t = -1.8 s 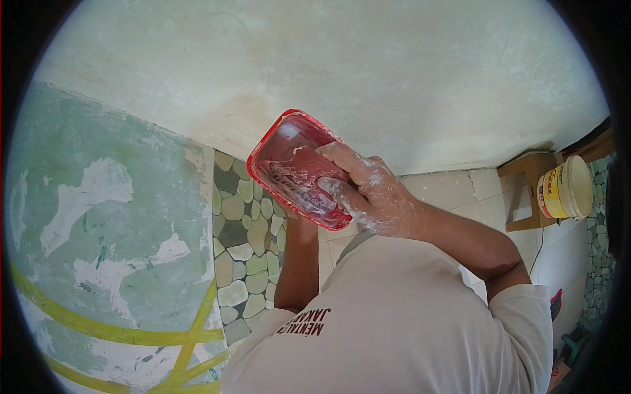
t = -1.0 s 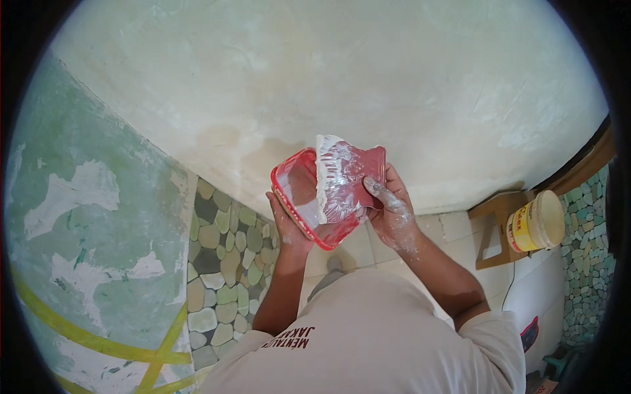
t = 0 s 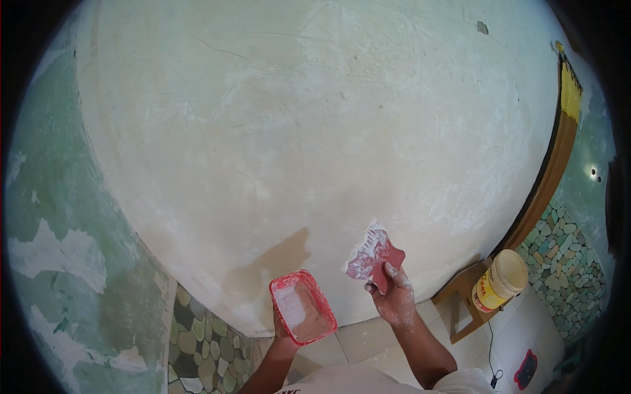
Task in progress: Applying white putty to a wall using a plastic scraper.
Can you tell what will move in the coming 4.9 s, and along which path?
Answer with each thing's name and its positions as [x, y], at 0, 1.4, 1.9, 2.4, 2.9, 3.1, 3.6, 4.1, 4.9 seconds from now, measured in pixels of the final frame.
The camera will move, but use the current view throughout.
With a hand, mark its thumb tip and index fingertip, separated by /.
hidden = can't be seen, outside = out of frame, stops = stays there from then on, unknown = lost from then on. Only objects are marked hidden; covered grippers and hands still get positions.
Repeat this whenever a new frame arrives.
red plastic putty tub: [303, 307] [238, 302] [238, 303] [233, 302] [233, 303] [231, 301] [230, 301] [236, 303] [242, 301]
red plastic scraper: [374, 256] [309, 48] [265, 88] [265, 99] [264, 66] [248, 99] [277, 97] [309, 71] [295, 64]
left hand: [278, 300]/[299, 285] [221, 292]/[236, 283] [222, 293]/[237, 284] [225, 298]/[236, 286] [215, 293]/[233, 285] [216, 292]/[232, 283] [216, 293]/[232, 284] [223, 294]/[235, 285] [227, 293]/[245, 285]
right hand: [389, 264]/[382, 250] [326, 76]/[316, 56] [289, 108]/[270, 89] [284, 119]/[269, 100] [284, 91]/[271, 73] [274, 114]/[255, 97] [295, 117]/[280, 97] [310, 77]/[310, 70] [312, 90]/[299, 70]

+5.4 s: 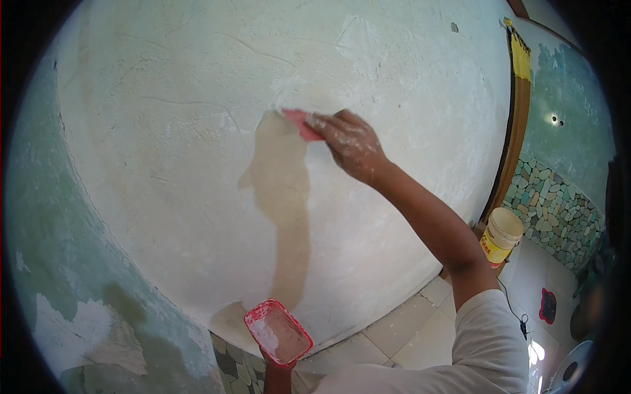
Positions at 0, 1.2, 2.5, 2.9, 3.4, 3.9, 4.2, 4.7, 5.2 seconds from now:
red plastic putty tub: [278, 332] [277, 333] [278, 336] [277, 338] [285, 336] [294, 337] [293, 336] [291, 337] hidden
red plastic scraper: [302, 122] [305, 113] [309, 92] [309, 109] [327, 103] [309, 313] [305, 323] [298, 325] [287, 322]
left hand: [263, 331]/[275, 318] [261, 333]/[274, 320] [264, 335]/[277, 323] [261, 336]/[275, 320] [262, 333]/[274, 317] [252, 339]/[277, 317] [253, 338]/[277, 317] [247, 333]/[273, 314] unknown
right hand: [332, 130]/[315, 113] [325, 128]/[311, 110] [336, 111]/[320, 96] [335, 126]/[321, 109] [348, 116]/[341, 106] [322, 312]/[317, 305] [317, 325]/[308, 314] [308, 329]/[297, 312] [306, 334]/[293, 320]

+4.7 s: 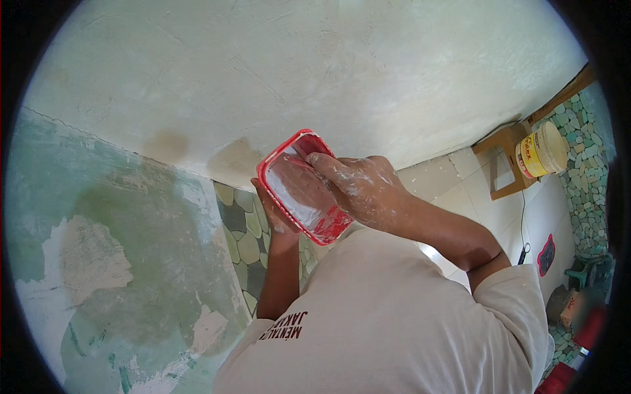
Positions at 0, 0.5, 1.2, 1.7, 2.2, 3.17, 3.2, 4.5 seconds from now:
red plastic putty tub: [304, 189] hidden hidden hidden [298, 188] [295, 173] [296, 173] [326, 177]
red plastic scraper: [314, 177] [297, 174] [305, 181] [311, 179] [307, 185] [325, 187] [325, 186] [371, 147]
right hand: [328, 184]/[314, 159] [324, 194]/[307, 173] [323, 194]/[308, 181] [340, 183]/[326, 162] [322, 182]/[313, 169] [335, 180]/[326, 175] [337, 179]/[327, 174] [389, 146]/[379, 141]

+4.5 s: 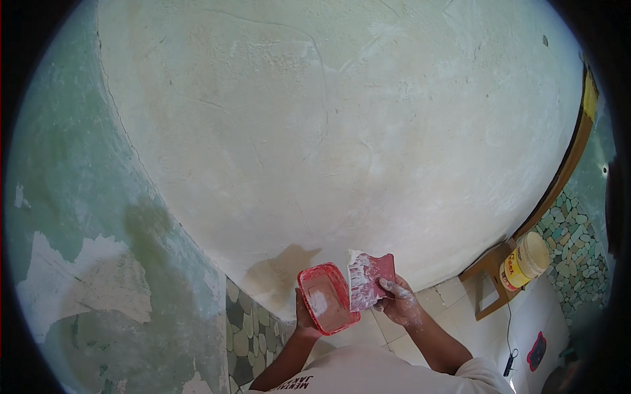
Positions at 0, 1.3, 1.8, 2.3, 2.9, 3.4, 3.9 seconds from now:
red plastic putty tub: [328, 298] [318, 300] [318, 302] [310, 306] [319, 303] stops
red plastic scraper: [370, 279] [335, 96] [328, 17] [354, 48] [341, 114] [351, 98] [361, 90]
left hand: [300, 288]/[330, 277] [292, 287]/[315, 277] [290, 290]/[316, 278] [285, 295]/[305, 284] [295, 290]/[317, 280] stops
right hand: [383, 279]/[376, 275] [353, 121]/[336, 96] [352, 48]/[332, 21] [377, 80]/[363, 49] [369, 126]/[347, 104] [373, 124]/[355, 99] [384, 117]/[368, 92]

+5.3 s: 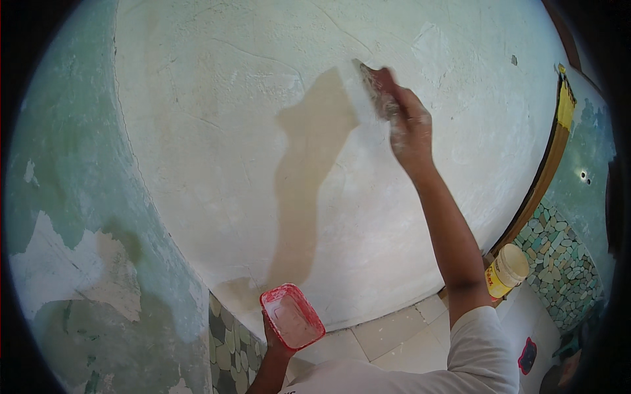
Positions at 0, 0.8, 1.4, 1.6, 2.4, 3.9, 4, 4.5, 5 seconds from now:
red plastic scraper: [377, 88] [340, 116] [327, 134] [337, 101] [332, 141] [339, 118] [344, 113] [340, 116] [335, 118]
right hand: [381, 100]/[378, 85] [358, 139]/[340, 115] [354, 151]/[330, 130] [359, 127]/[336, 105] [355, 154]/[331, 136] [361, 145]/[339, 124] [366, 138]/[345, 117] [362, 140]/[342, 121] [359, 140]/[339, 122]

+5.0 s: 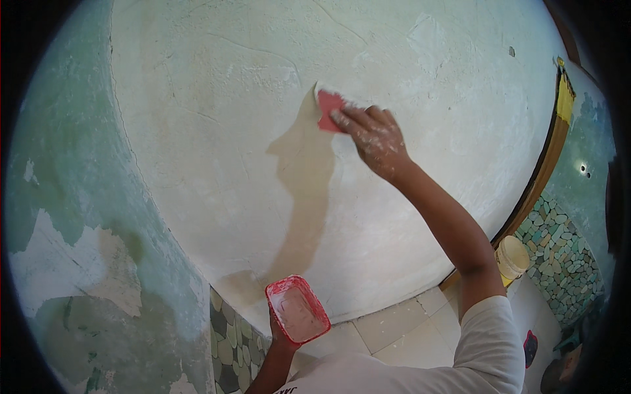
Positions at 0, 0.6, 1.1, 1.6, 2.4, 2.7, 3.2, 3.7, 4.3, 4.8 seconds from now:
red plastic scraper: [333, 109] [317, 77] [336, 124] [325, 80] [322, 61] [287, 120] [336, 55] [291, 133] [295, 127] [346, 100]
right hand: [358, 131]/[338, 113] [345, 93]/[320, 80] [364, 135]/[343, 127] [348, 102]/[328, 86] [344, 87]/[327, 66] [309, 140]/[287, 127] [356, 85]/[341, 60] [316, 147]/[295, 134] [319, 146]/[299, 134] [365, 126]/[351, 104]

